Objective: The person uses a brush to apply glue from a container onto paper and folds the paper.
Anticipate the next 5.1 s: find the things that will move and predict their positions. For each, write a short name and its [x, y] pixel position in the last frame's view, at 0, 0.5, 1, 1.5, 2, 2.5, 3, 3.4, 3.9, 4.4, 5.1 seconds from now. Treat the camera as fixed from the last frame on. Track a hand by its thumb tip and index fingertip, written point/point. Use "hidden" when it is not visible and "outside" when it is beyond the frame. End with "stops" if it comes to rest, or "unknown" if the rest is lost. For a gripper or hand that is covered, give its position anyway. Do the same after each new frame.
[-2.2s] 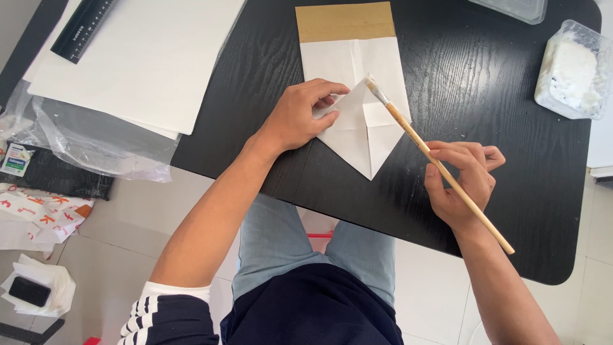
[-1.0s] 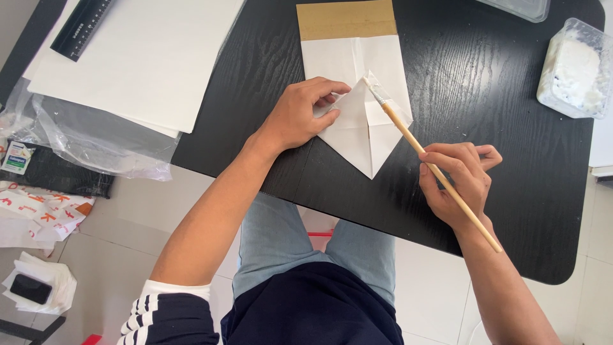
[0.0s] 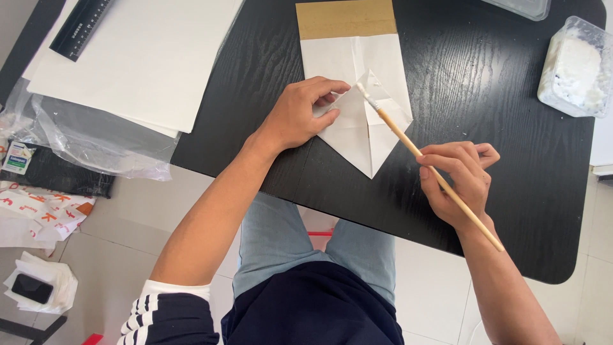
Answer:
wooden-handled glue brush: [431, 168] [432, 164] [431, 169] [427, 170] [443, 157] [459, 153] [431, 164] [444, 156] [504, 116] [493, 30] [454, 19]
right hand: [425, 161]/[420, 166] [426, 158]/[431, 158] [417, 163]/[422, 157] [417, 164]/[418, 158] [438, 153]/[440, 146] [455, 158]/[452, 149] [424, 166]/[422, 153] [442, 160]/[437, 145] [493, 111]/[496, 107] [479, 36]/[469, 35] [464, 18]/[455, 18]

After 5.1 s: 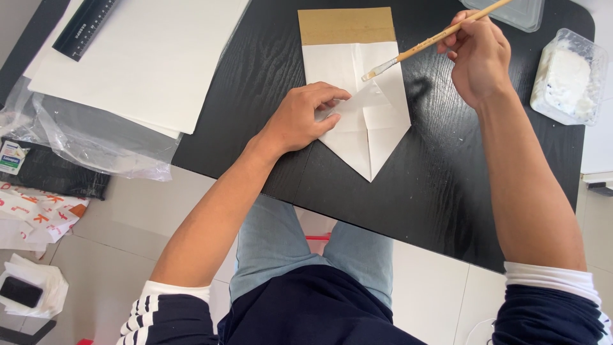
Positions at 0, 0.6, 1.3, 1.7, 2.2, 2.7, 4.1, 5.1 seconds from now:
wooden-handled glue brush: [454, 28] [449, 25] [478, 141] [460, 158] [441, 173] [433, 179] [503, 140] [491, 63]
left hand: [337, 114]/[350, 100] [336, 115]/[349, 102] [338, 117]/[347, 101] [338, 116]/[346, 101] [339, 117]/[346, 99] [339, 116]/[347, 99] [331, 116]/[344, 95] [323, 115]/[348, 89]
right hand: [464, 27]/[455, 27] [451, 20]/[444, 24] [458, 131]/[467, 133] [442, 141]/[448, 146] [418, 155]/[424, 157] [407, 161]/[414, 163] [487, 131]/[493, 125] [484, 59]/[481, 62]

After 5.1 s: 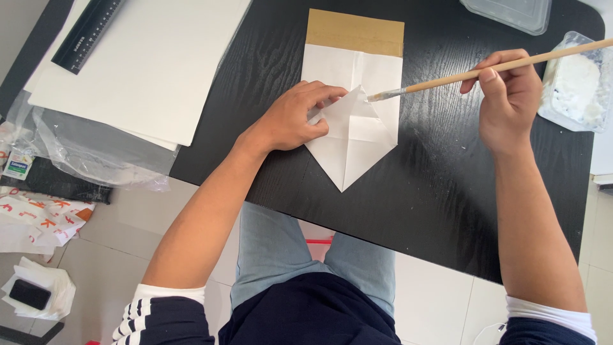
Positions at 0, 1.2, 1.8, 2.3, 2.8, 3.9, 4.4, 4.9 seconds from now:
wooden-handled glue brush: [493, 69] [490, 69] [497, 71] [492, 118] [491, 127] hidden hidden hidden
right hand: [486, 65]/[483, 67] [476, 67]/[473, 69] [488, 67]/[486, 70] [456, 104]/[450, 107] [450, 112]/[444, 116] unknown

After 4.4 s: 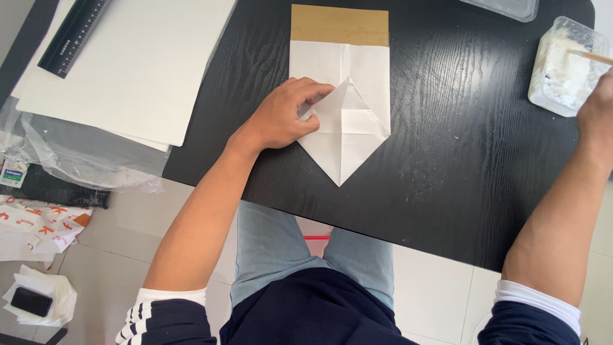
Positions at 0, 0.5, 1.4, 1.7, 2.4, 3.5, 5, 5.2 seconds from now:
wooden-handled glue brush: hidden hidden [514, 58] [494, 59] [483, 62] [487, 65] [480, 122] [478, 136]

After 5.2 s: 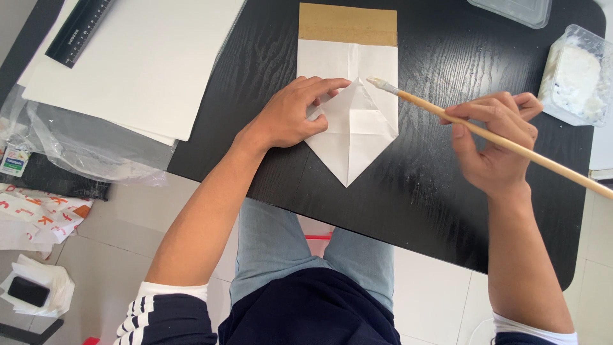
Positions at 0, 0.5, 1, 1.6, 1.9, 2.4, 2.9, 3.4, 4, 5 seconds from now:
wooden-handled glue brush: [493, 138] [487, 145] [489, 149] [496, 137] [508, 79] [498, 59] [504, 64] [500, 67] [496, 67] [500, 75]
right hand: [454, 117]/[449, 117] [443, 122]/[438, 122] [439, 124]/[435, 127] [462, 119]/[456, 124] [484, 75]/[485, 76] [468, 62]/[464, 67] [470, 67]/[466, 66] [462, 74]/[460, 69] [458, 73]/[453, 73] [467, 75]/[464, 72]

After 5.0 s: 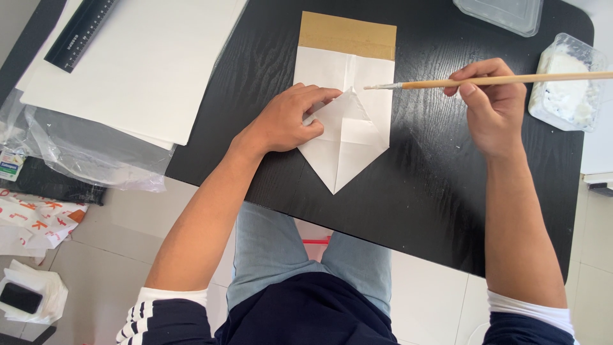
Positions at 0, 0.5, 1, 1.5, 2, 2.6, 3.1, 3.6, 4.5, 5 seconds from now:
wooden-handled glue brush: [493, 80] [506, 121] [490, 141] [496, 144] [487, 161] [464, 163] [474, 170] [470, 165] [486, 173] [478, 174]
left hand: [316, 122]/[341, 94] [322, 123]/[338, 97] [321, 124]/[341, 96] [320, 126]/[351, 102] [321, 124]/[347, 94] stops
right hand: [462, 81]/[459, 77] [484, 111]/[478, 104] [446, 127]/[446, 123] [454, 127]/[455, 122] [443, 135]/[441, 132] [424, 136]/[418, 140] [425, 137]/[420, 145] [430, 133]/[422, 140] [436, 140]/[429, 148] [431, 141]/[425, 149]

